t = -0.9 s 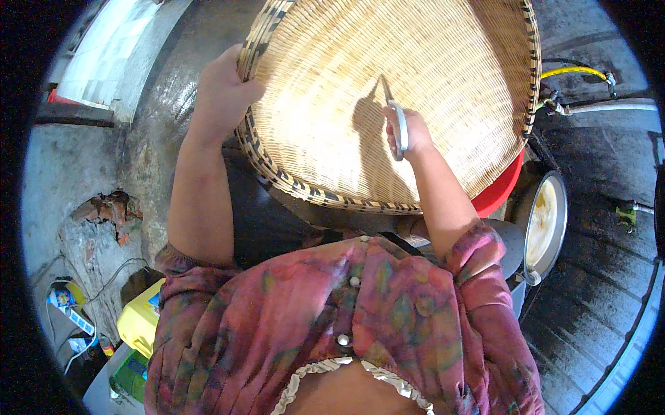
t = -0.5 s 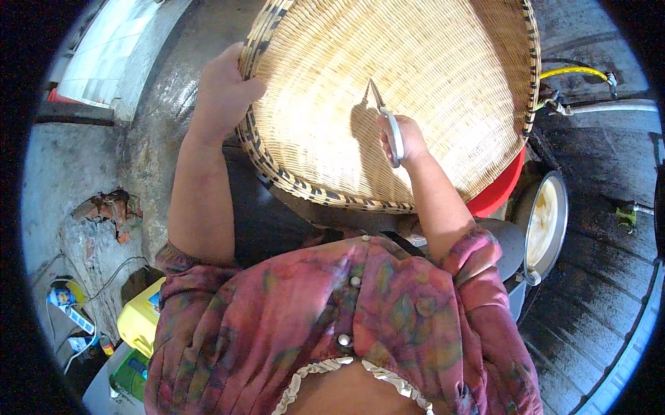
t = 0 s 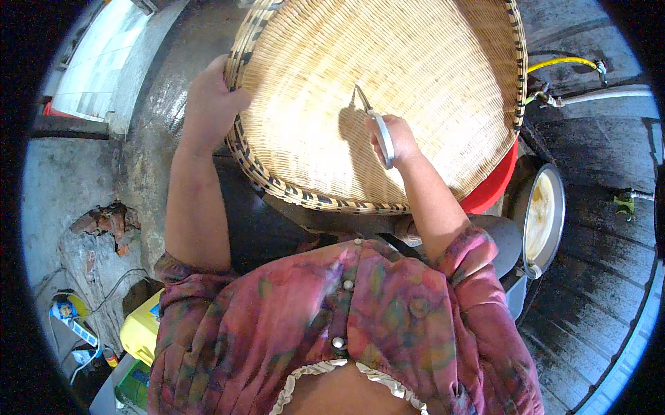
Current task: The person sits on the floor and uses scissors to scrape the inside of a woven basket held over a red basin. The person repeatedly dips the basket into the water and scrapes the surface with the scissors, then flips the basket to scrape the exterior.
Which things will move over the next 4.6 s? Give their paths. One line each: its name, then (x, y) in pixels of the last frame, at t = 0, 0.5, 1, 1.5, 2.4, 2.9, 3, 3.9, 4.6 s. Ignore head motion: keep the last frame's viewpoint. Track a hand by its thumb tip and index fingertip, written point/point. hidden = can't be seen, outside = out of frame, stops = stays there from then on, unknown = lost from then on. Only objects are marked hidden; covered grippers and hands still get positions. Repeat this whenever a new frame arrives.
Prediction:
woven bamboo basket: (374, 91) (376, 93) (382, 85) (381, 80) (383, 77) (383, 78) (370, 77) (266, 40) (266, 32)
silver-handled scissors: (376, 124) (387, 112) (410, 124) (415, 99) (415, 49) (419, 61) (425, 83) (418, 173) (400, 202)
left hand: (243, 91)/(244, 67) (242, 89)/(245, 65) (241, 91)/(248, 65) (241, 92)/(248, 64) (240, 93)/(246, 66) (242, 86)/(242, 61) (229, 78)/(228, 63) (202, 91)/(200, 93) (208, 70)/(202, 75)
right hand: (364, 121)/(367, 127) (376, 108)/(380, 115) (401, 116)/(403, 127) (407, 95)/(408, 106) (402, 39)/(405, 50) (407, 53)/(411, 66) (414, 78)/(416, 88) (423, 191)/(429, 166) (398, 213)/(401, 198)

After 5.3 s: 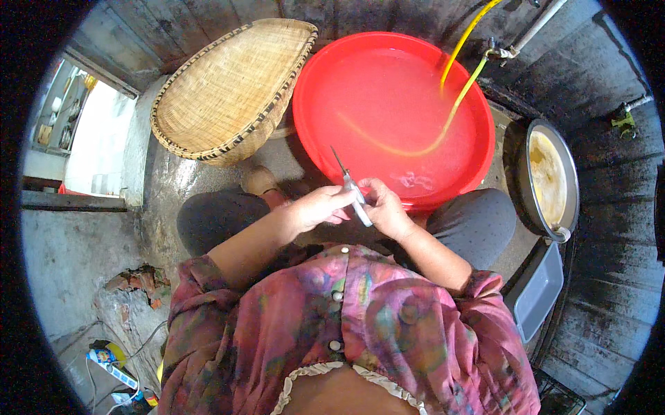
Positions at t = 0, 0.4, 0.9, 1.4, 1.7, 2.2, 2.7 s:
silver-handled scissors: (352, 189) (358, 175) (355, 98) (340, 98) (336, 96) (325, 97) (335, 106)
pale yellow-green hose: (431, 147) (431, 147) (431, 147) (430, 160) (431, 152) (429, 126) (434, 109)
left hand: (353, 190)/(358, 199) (351, 179)/(364, 179) (345, 120)/(356, 107) (332, 115)/(340, 105) (331, 111)/(336, 103) (323, 117)/(328, 104) (324, 128)/(334, 115)
right hand: (358, 205)/(358, 185) (362, 188)/(372, 164) (390, 154)/(396, 148) (384, 172)/(389, 171) (386, 166)/(389, 164) (388, 149)/(391, 146) (478, 81)/(487, 68)

